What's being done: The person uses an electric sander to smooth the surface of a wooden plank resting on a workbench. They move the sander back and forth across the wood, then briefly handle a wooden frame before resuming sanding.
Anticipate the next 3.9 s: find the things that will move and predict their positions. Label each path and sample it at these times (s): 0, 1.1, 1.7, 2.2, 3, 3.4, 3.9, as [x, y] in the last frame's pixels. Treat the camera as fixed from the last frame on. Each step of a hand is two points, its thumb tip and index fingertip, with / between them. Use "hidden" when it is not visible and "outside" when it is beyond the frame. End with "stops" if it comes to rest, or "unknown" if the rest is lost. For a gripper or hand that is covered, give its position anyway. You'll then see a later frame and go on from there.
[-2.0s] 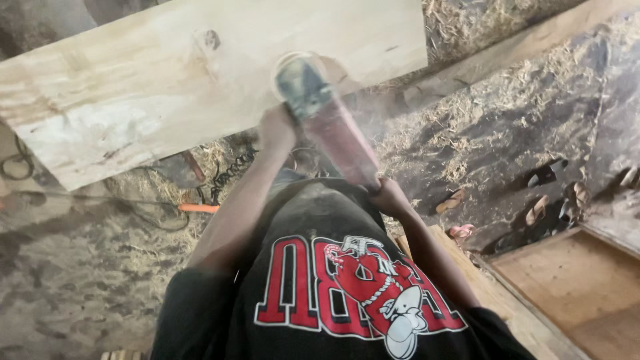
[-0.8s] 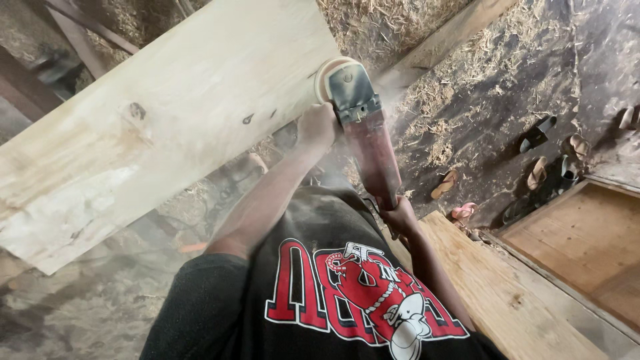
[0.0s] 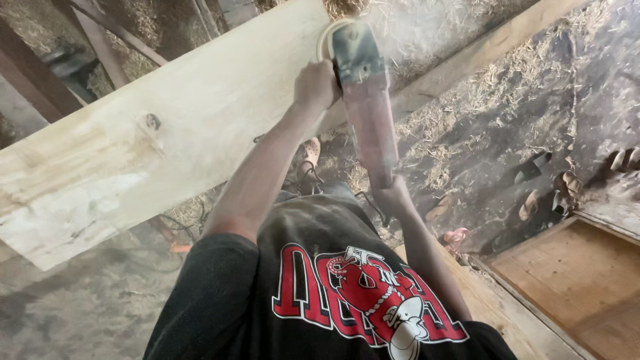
red electric disc sander: [366, 102] [325, 70] [255, 86] [166, 107] [214, 92] [284, 79] [302, 77]
left hand: [340, 78]/[332, 84] [283, 49]/[283, 49] [205, 70]/[207, 73] [129, 102]/[124, 104] [170, 73]/[169, 77] [240, 50]/[242, 54] [256, 45]/[258, 48]
right hand: [373, 179]/[374, 194] [365, 162]/[366, 151] [299, 159]/[316, 169] [239, 188]/[253, 168] [274, 169]/[283, 170] [308, 165]/[318, 165] [319, 164]/[325, 171]

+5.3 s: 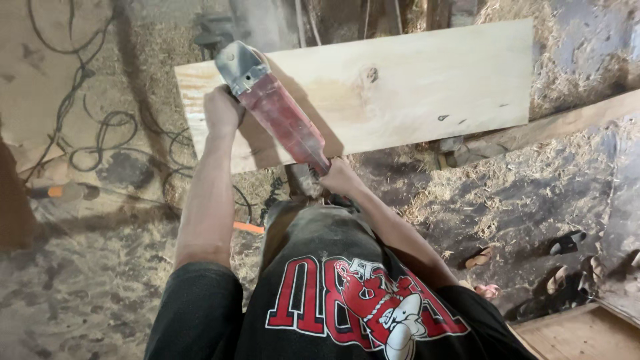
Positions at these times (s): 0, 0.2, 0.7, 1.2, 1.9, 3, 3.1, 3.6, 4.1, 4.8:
red electric disc sander: [270, 104] [296, 101] [372, 109] [413, 121] [346, 127] [353, 138] [373, 143] [421, 157] [379, 148] [327, 155]
left hand: [241, 93]/[235, 92] [270, 82]/[262, 85] [346, 79]/[344, 83] [387, 84]/[387, 88] [308, 100]/[311, 104] [331, 123]/[322, 120] [346, 123]/[342, 120] [395, 126]/[391, 134] [348, 129]/[347, 132] [293, 149]/[289, 145]
right hand: [320, 173]/[322, 169] [339, 179]/[345, 175] [376, 183]/[379, 193] [398, 205]/[398, 208] [363, 204]/[364, 204] [377, 217]/[386, 208] [388, 219]/[397, 210] [420, 228]/[423, 231] [392, 215]/[400, 224] [367, 217]/[372, 213]

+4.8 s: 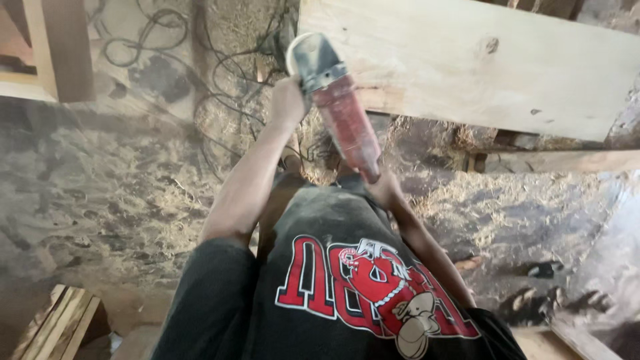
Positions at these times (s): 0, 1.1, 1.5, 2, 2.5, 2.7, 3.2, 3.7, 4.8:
red electric disc sander: [337, 106] [551, 42] outside outside outside outside outside outside outside
left hand: [304, 90]/[302, 85] [442, 43]/[435, 46] [431, 7]/[432, 6] outside outside outside outside [341, 19]/[376, 17] [282, 28]/[312, 20]
right hand: [362, 179]/[367, 178] [394, 153]/[392, 151] [388, 135]/[384, 121] [383, 128]/[379, 121] [412, 113]/[414, 115] [438, 99]/[444, 100] [429, 102]/[460, 91] [391, 130]/[407, 118] [336, 67]/[353, 67]

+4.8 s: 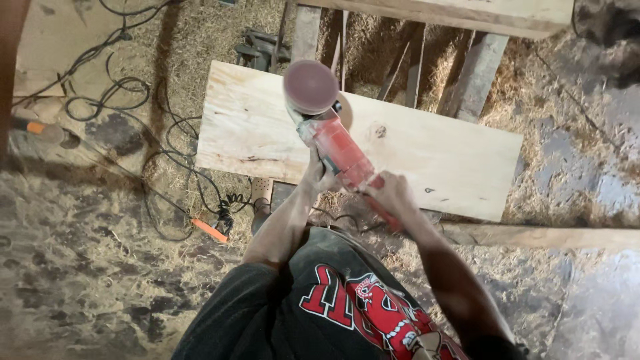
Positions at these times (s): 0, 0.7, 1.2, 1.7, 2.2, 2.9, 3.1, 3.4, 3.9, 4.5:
red electric disc sander: [335, 143] [392, 133] [419, 138] [420, 156] [420, 156] [420, 156] hidden hidden hidden hidden
rectangular wooden frame with corner braces: [8, 50] [8, 50] [8, 50] [8, 50] [8, 50] [8, 50] [8, 50] [297, 93] [303, 112] [277, 108]
left hand: [310, 143]/[334, 139] [350, 191]/[350, 201] [315, 188]/[319, 199] [288, 192]/[291, 203] [229, 207]/[235, 206] [222, 122]/[218, 114] [252, 115]/[225, 105] [292, 149]/[287, 137] [313, 134]/[290, 136] [255, 157]/[237, 160]
right hand: [362, 188]/[375, 188] [397, 158]/[406, 148] [444, 149]/[454, 145] [325, 200]/[326, 195] [314, 213]/[317, 216] [265, 103]/[268, 108] [289, 57]/[290, 73] [322, 3]/[293, 25] [324, 14]/[292, 35] outside/[264, 11]

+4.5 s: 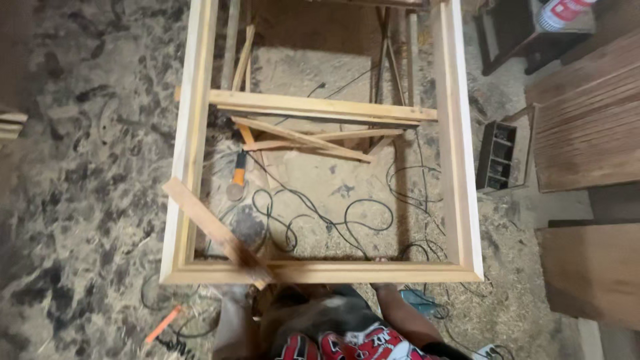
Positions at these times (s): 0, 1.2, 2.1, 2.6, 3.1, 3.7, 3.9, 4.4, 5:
rectangular wooden frame with corner braces: [322, 272] [417, 60] outside outside outside outside outside outside [494, 71]
left hand: [282, 263]/[273, 245] outside outside outside [449, 158]/[452, 136] [539, 124]/[519, 93] [595, 95]/[565, 61] [599, 51]/[563, 12] [409, 91]/[396, 65]
right hand: [401, 266]/[381, 247] [465, 190]/[459, 174] [610, 225]/[579, 214] outside outside outside outside outside [570, 119]/[550, 93]

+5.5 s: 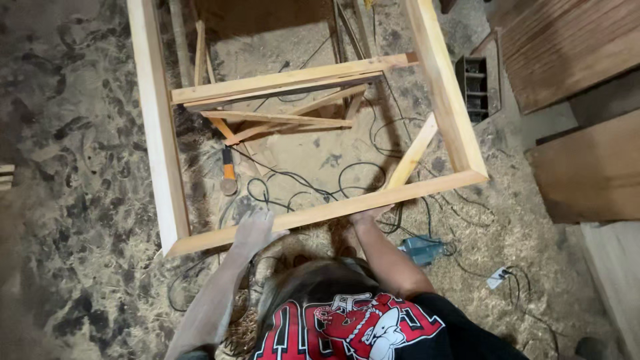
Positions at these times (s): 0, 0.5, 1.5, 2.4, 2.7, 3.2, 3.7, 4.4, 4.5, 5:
rectangular wooden frame with corner braces: [330, 211] [342, 201] [242, 194] stops
left hand: [287, 232]/[271, 215] [293, 212]/[287, 204] [241, 215]/[209, 209] [215, 334]/outside [218, 331]/[225, 356] outside outside outside outside [350, 348]/[351, 340]
right hand: [388, 199]/[371, 187] [391, 185]/[375, 178] [237, 166]/[235, 174] [178, 242]/[168, 237] [123, 315]/[112, 319] [151, 336]/[143, 336] outside outside outside outside

